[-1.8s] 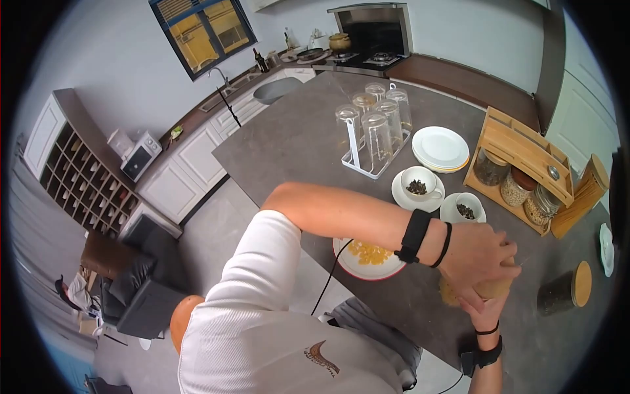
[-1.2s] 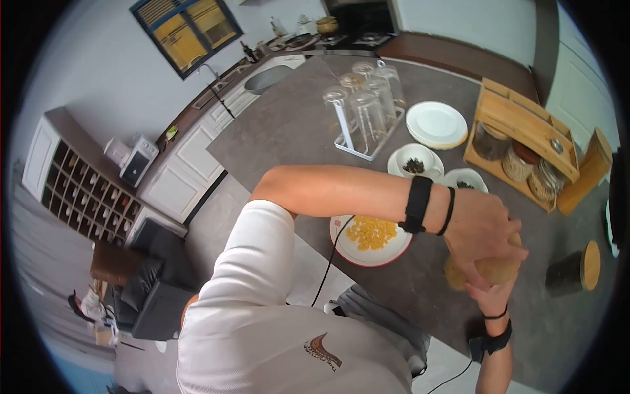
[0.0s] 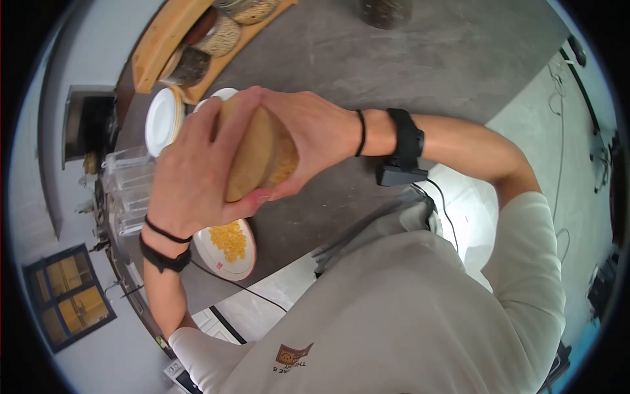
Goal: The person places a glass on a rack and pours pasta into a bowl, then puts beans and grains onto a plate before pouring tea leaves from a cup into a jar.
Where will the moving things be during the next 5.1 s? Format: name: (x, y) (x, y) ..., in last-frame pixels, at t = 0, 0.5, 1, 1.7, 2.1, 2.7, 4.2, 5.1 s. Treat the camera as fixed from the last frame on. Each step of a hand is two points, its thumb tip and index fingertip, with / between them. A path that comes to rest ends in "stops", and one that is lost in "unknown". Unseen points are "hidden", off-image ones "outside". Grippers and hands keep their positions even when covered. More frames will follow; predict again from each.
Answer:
glass jar of macaroni: (279, 158) (287, 144) (266, 124) (270, 117) (275, 114) (301, 117) stops
round wooden lid: (248, 153) (236, 145) (165, 167) (258, 177) stops
white plate with red rim: (225, 246) (225, 246) (225, 246) (225, 246) (225, 246) (224, 239) (187, 192) (172, 191)
portion of yellow macaroni: (228, 240) (228, 240) (228, 240) (228, 240) (228, 240) (227, 236) (200, 181) (189, 174)
left hand: (255, 191)/(257, 94) (234, 177)/(218, 77) (120, 164)/(187, 131) (247, 174)/(243, 154) (209, 200)/(198, 179) (208, 254)/(214, 247) (144, 202)/(162, 200) (140, 201)/(155, 200)
right hand: (273, 193)/(242, 110) (278, 194)/(235, 101) (279, 174)/(238, 80) (282, 169)/(233, 68) (283, 173)/(232, 70) (285, 136)/(240, 50) (167, 190)/(156, 173) (209, 145)/(187, 130)

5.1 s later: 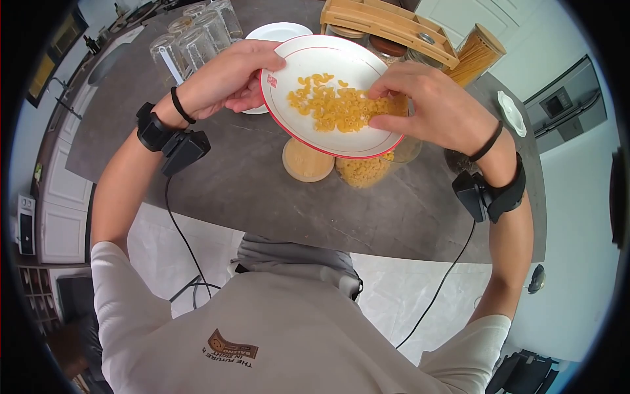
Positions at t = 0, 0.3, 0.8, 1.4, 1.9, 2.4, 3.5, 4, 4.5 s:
left hand: (286, 60)/(286, 75) (278, 64)/(289, 67) (275, 62)/(279, 75) (280, 64)/(290, 69) (278, 62)/(287, 71) (277, 59)/(289, 65) (290, 58)/(295, 58) stops
right hand: (385, 117)/(383, 94) (388, 116)/(390, 104) (399, 115)/(399, 105) (368, 116)/(376, 97) (388, 112)/(396, 105) (402, 109)/(409, 104) (386, 124)/(398, 113) (402, 115)/(411, 111) (394, 120)/(402, 105)

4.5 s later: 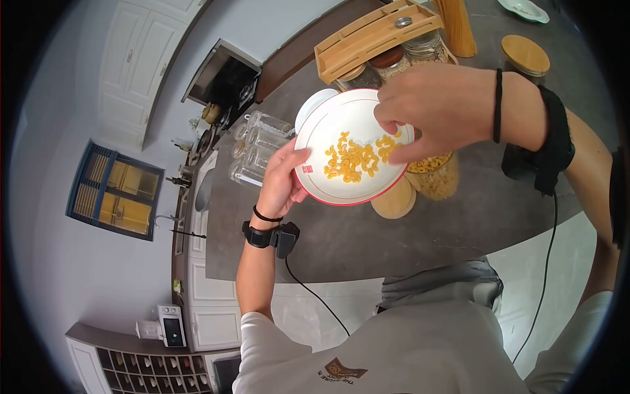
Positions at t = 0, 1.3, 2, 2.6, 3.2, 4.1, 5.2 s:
portion of yellow macaroni: (356, 159) (361, 159) (357, 155) (343, 161) (345, 158) (340, 164) (332, 162)
right hand: (401, 143)/(403, 121) (398, 132)/(411, 124) (388, 160)/(385, 132) (394, 149)/(397, 132) (405, 131)/(411, 122) (396, 141)/(403, 136) (338, 171)/(338, 156)

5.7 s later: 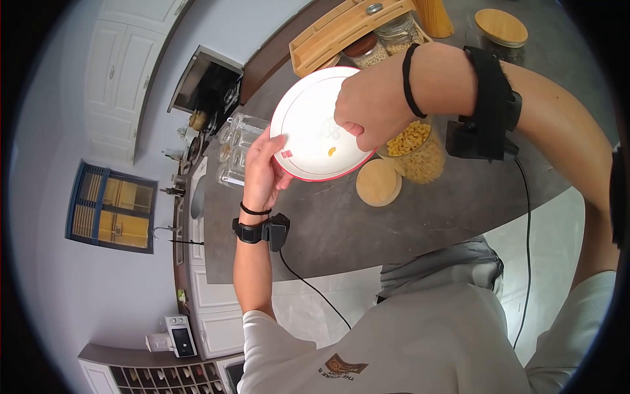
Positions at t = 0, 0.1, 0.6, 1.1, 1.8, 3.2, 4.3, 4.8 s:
white plate with red rim: (325, 124) (326, 124) (328, 124) (324, 125) (312, 208) (295, 104) (294, 103) (299, 98)
left hand: (281, 136)/(293, 122) (281, 135)/(294, 122) (281, 135)/(293, 124) (279, 137)/(291, 123) (279, 218)/(287, 206) (276, 125)/(283, 128) (277, 128)/(279, 124) (388, 200)/(378, 152)
right hand: (369, 134)/(373, 125) (373, 131)/(378, 121) (387, 111)/(399, 101) (334, 144)/(338, 140) (387, 82)/(379, 74) (439, 89)/(433, 88) (437, 92)/(431, 91) (435, 95)/(429, 94)

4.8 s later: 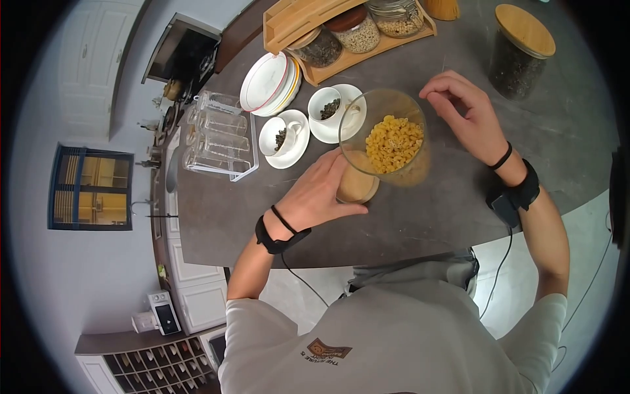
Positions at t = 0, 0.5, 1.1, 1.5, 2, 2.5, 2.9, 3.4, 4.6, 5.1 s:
glass jar of macaroni: (388, 140) (388, 140) (388, 140) (388, 140) (388, 140) (388, 140) (388, 140) (388, 140) (388, 140) (381, 153)
round wooden lid: (355, 178) (291, 180) (351, 114) (370, 116) (373, 129) (361, 120) (373, 131) (375, 132) (410, 117) (353, 147)
left hand: (362, 207)/(355, 151) (292, 216)/(288, 129) (382, 166)/(334, 95) (399, 169)/(368, 99) (387, 185)/(389, 112) (369, 172)/(370, 98) (388, 189)/(394, 117) (400, 188)/(409, 113) (262, 161)/(262, 145) (229, 168)/(239, 156)
right hand: (434, 98)/(426, 94) (433, 100)/(425, 97) (433, 101)/(427, 99) (433, 105)/(428, 103) (432, 105)/(427, 105) (431, 108)/(427, 105) (430, 107)/(426, 106) (429, 107)/(425, 106) (427, 90)/(417, 86) (384, 180)/(321, 119)

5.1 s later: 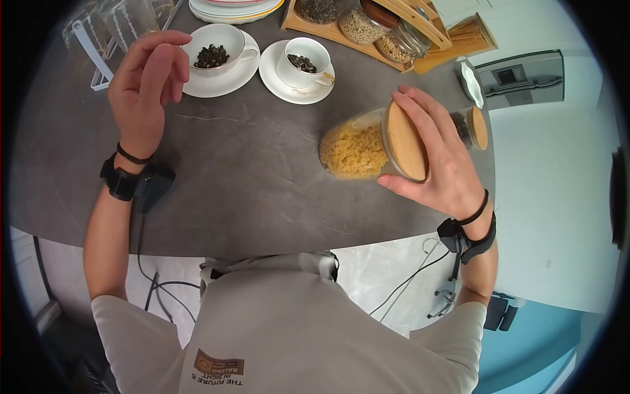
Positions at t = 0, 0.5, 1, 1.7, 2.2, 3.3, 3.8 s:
glass jar of macaroni: (366, 146) (406, 112) (431, 93) (438, 87) (439, 85) (445, 85) (445, 85)
round wooden lid: (407, 141) (441, 103) (459, 80) (465, 76) (463, 73) (472, 77) (472, 77)
wood-lidded jar of dark tea leaves: (469, 129) (469, 129) (469, 129) (469, 129) (469, 129) (452, 131) (402, 135)
left hand: (160, 47)/(185, 38) (177, 57)/(198, 52) (180, 58)/(200, 55) (181, 56)/(199, 53) (175, 49)/(195, 50) (179, 58)/(195, 62) (268, 175)/(283, 137)
right hand: (390, 177)/(399, 97) (432, 122)/(438, 70) (449, 92)/(458, 60) (452, 82)/(467, 60) (451, 80)/(467, 60) (469, 113)/(482, 105) (419, 143)/(437, 88)

